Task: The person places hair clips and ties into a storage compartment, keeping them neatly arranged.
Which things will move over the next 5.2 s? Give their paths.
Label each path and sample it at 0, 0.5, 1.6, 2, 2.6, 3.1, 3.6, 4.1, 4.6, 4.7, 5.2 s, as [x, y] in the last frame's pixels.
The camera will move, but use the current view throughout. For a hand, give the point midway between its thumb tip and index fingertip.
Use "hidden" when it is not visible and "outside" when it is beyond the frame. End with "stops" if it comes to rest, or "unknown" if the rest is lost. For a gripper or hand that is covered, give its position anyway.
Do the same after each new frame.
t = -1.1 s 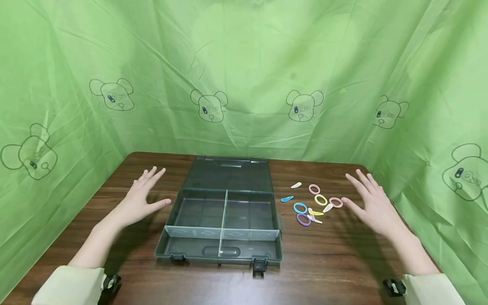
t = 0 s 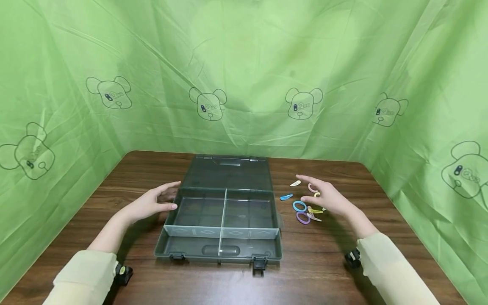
blue hair tie: [300, 206] [300, 206] [300, 206] [298, 200] [288, 187] [273, 176] [251, 171] [224, 178] [207, 203] [207, 208] [208, 225]
right hand: [299, 189] [298, 202] [297, 203] [296, 198] [285, 184] [269, 172] [248, 166] [220, 173] [203, 198] [202, 203] [203, 221]

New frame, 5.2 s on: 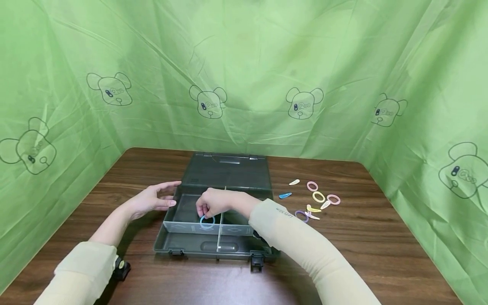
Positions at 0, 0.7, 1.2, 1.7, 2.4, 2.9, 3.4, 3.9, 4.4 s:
right hand: [202, 218] [201, 217] [215, 205] [246, 195] [287, 197] [300, 208] [300, 211] [298, 214] [296, 210]

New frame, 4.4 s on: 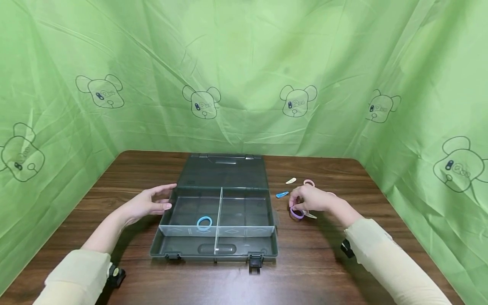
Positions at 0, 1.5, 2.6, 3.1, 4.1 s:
purple hair tie: [297, 212] [264, 187] [220, 191] [210, 198] [209, 203]
right hand: [292, 209] [258, 183] [214, 187] [202, 193] [201, 201]

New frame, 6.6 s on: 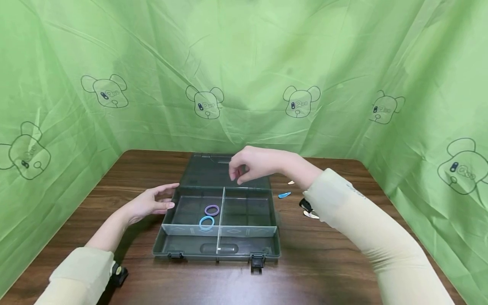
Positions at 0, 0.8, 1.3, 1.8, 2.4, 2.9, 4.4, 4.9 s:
yellow hair tie: [317, 195] [317, 195] [317, 195] [317, 195] [317, 195] [318, 195] [314, 191] [307, 182]
right hand: [235, 183] [287, 170] [314, 167] [324, 176] [322, 189] [320, 193] [312, 188] [305, 179]

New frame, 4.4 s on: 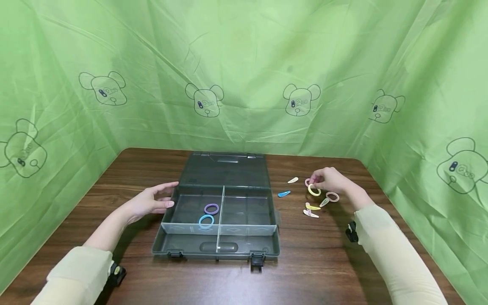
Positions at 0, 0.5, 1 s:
yellow hair tie: [314, 190] [308, 181] [294, 168]
right hand: [312, 187] [305, 178] [291, 165]

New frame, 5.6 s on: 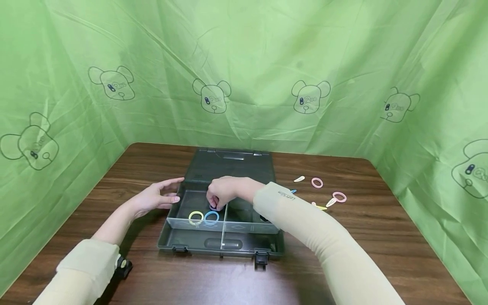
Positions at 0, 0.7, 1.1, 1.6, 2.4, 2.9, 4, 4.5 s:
right hand: [215, 210] [215, 208] [218, 203] [236, 190] [313, 181] [340, 177] [345, 192] [340, 194]

